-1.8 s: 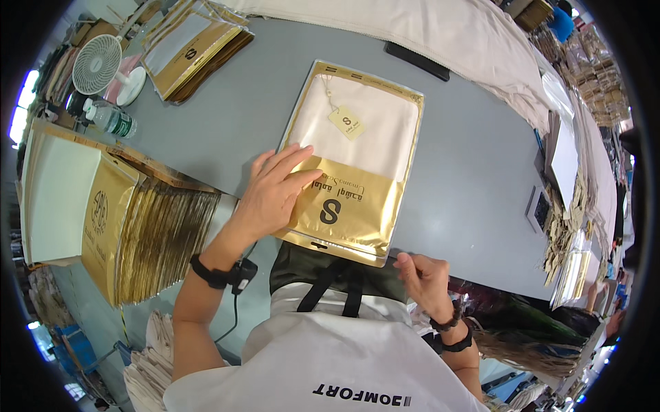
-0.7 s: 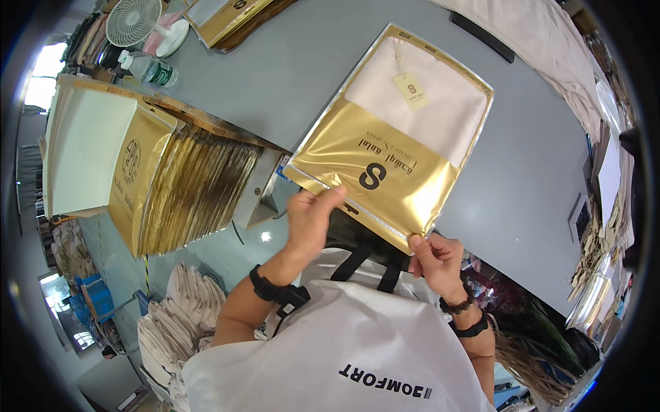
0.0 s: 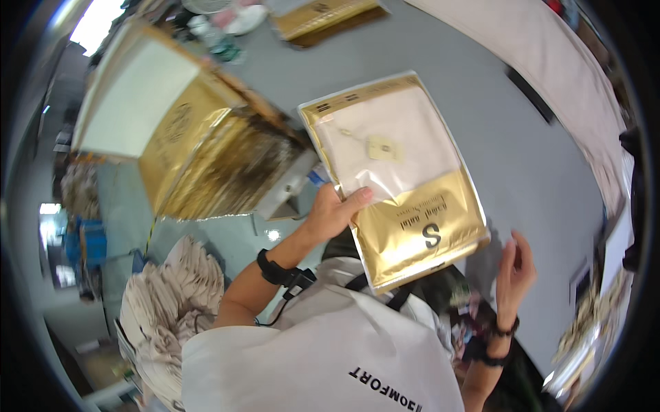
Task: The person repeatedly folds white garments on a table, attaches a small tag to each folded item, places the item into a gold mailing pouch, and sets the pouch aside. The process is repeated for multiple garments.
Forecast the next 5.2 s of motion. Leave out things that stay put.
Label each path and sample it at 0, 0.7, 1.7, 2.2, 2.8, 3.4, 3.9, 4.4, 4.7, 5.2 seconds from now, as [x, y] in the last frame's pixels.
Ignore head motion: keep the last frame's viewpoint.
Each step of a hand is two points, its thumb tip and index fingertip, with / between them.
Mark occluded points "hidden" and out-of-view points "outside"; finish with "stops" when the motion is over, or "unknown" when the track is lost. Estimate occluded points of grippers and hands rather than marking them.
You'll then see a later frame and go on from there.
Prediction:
gold pouch with packed garment: [394, 180] [175, 134] [176, 127] stops
cream-white cloth garment: [547, 62] [547, 62] [544, 48] [541, 53] [551, 58] [578, 69] [550, 55] [550, 44] [522, 53] [544, 80]
left hand: [364, 191]/[365, 183] [171, 154]/[189, 160] [493, 69]/[489, 74] [542, 91]/[535, 95] [542, 77]/[534, 73] [524, 22]/[514, 23] [572, 112]/[564, 119] outside outside [507, 56]/[498, 45]
right hand: [511, 243]/[514, 235] [505, 233]/[502, 227] [559, 118]/[563, 120] [571, 114]/[569, 117] [575, 109]/[574, 112] [614, 173]/[618, 164] unknown

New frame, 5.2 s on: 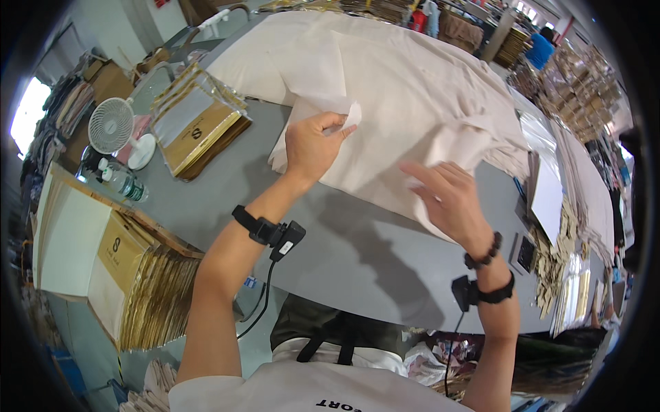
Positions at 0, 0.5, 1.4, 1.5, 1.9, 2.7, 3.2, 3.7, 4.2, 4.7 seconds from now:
cream-white cloth garment: [392, 129] [426, 148] [444, 182] [499, 196] [379, 223] [365, 221] [358, 248] [357, 245] [371, 244] [365, 251]
left hand: [351, 127]/[341, 119] [327, 156]/[336, 144] [99, 2]/outside unknown
right hand: [417, 190]/[408, 164] [540, 185]/[543, 171] unknown

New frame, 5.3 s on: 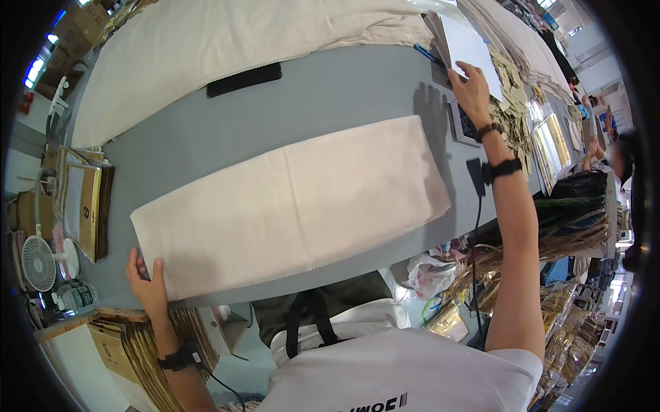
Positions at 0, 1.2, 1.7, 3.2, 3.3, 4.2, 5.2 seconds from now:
cream-white cloth garment: [297, 206] [327, 175] [331, 172] [349, 172] [345, 173] [258, 191] [252, 199]
white cardboard insert sheet: [472, 54] [205, 228] [224, 221] [224, 221] [224, 221] hidden hidden
left hand: [156, 260]/[135, 248] [154, 249]/[157, 250] [157, 246]/[155, 244] [200, 236]/[172, 212] [200, 236]/[172, 212] [218, 269]/[209, 247] [163, 247]/[162, 228]
right hand: [449, 71]/[457, 64] [281, 254]/[266, 250] [267, 260]/[256, 253] [349, 147]/[347, 139] [316, 148]/[313, 137] [178, 227]/[165, 215] [211, 289]/[192, 285]

